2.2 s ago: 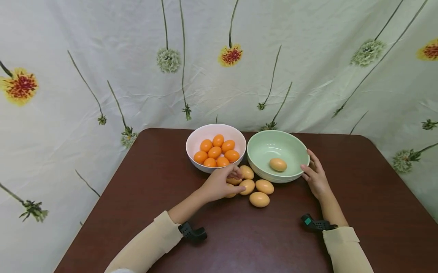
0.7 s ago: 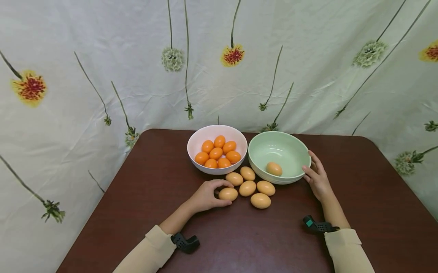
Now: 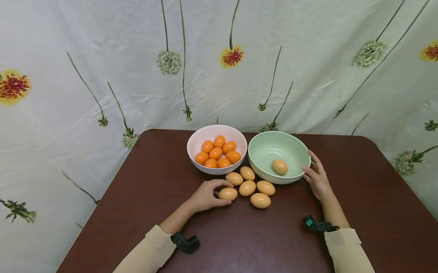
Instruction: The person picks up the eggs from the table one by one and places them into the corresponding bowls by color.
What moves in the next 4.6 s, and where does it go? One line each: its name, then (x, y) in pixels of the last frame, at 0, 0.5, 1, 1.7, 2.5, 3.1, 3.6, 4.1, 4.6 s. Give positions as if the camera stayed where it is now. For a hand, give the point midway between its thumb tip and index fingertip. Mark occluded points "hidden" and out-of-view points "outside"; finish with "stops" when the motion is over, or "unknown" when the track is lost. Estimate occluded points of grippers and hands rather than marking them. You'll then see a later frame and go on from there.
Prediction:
light brown egg: (228, 194) (229, 191) (239, 185) (253, 174) (269, 162) (272, 165) (272, 168) stops
left hand: (223, 195) (224, 192) (234, 185) (249, 175) (265, 162) (268, 165) (268, 168) stops

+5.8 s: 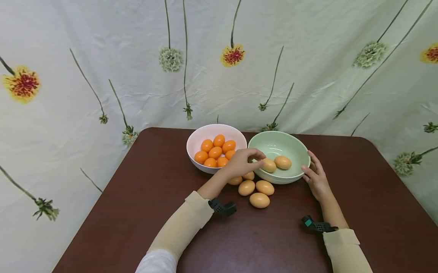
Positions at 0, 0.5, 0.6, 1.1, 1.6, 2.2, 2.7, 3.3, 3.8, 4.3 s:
light brown egg: (235, 180) (235, 180) (235, 180) (235, 180) (236, 180) (225, 188) (221, 189) (221, 187) (231, 183) (246, 178)
left hand: (256, 161) (247, 170) (246, 173) (236, 181) (236, 182) (223, 188) (221, 189) (221, 188) (231, 185) (245, 179)

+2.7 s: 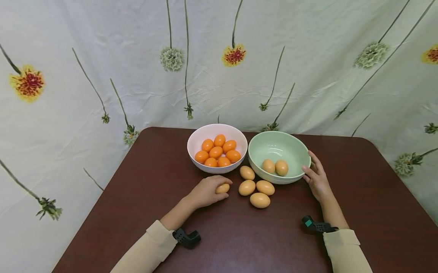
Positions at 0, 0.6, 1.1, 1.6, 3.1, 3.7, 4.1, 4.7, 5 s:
light brown egg: (222, 188) (222, 186) (232, 183) (246, 177) (280, 166) (283, 169) (281, 169) stops
left hand: (221, 188) (221, 187) (232, 184) (245, 178) (278, 167) (281, 171) (279, 172) (276, 173) (275, 174)

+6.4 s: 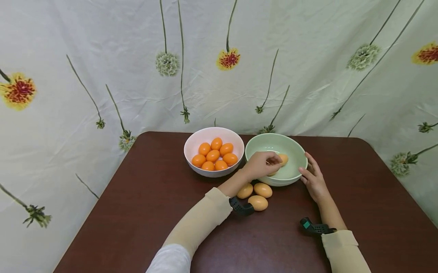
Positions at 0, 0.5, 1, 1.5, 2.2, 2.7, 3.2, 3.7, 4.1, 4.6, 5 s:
light brown egg: (245, 190) (245, 190) (245, 190) (245, 190) (243, 191) (242, 191) (242, 190) (247, 184) (257, 179) (267, 169) (271, 166)
left hand: (272, 165) (260, 168) (249, 178) (242, 183) (239, 189) (238, 190) (237, 188) (243, 183) (252, 177) (262, 169) (266, 165)

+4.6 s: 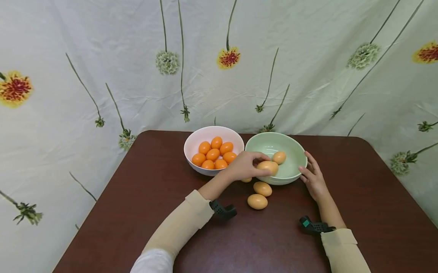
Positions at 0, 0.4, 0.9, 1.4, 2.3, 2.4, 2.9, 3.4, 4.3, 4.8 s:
left hand: (262, 168) (267, 164) (268, 169) (267, 169) (265, 171) (264, 171) (265, 170) (266, 159) (249, 164) (244, 170)

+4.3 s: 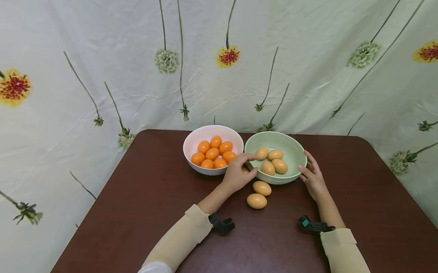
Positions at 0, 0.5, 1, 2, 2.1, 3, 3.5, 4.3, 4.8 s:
light brown egg: (244, 174) (244, 174) (244, 175) (243, 182) (243, 182) (241, 183) (244, 182) (255, 173) (263, 166)
left hand: (249, 163) (243, 169) (241, 177) (238, 182) (238, 183) (237, 184) (239, 182) (251, 174) (257, 166)

